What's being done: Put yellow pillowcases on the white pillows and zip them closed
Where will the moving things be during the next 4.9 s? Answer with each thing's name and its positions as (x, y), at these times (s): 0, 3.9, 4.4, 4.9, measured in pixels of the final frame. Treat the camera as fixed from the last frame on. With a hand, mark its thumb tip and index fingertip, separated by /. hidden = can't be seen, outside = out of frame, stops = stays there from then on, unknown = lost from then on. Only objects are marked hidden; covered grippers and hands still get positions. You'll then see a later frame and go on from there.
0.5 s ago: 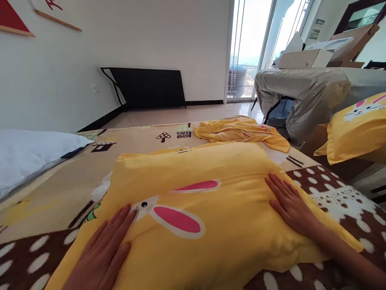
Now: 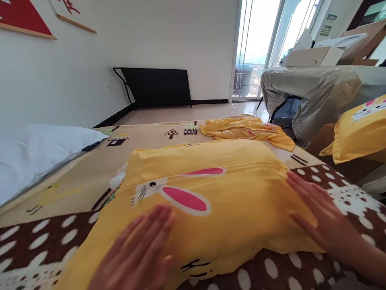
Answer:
pillow in yellow bunny pillowcase: (202, 201) (200, 203) (197, 193) (198, 191)
right hand: (290, 212)/(288, 183) (230, 232)/(219, 196) (305, 202)/(296, 181) (248, 175)/(230, 160)

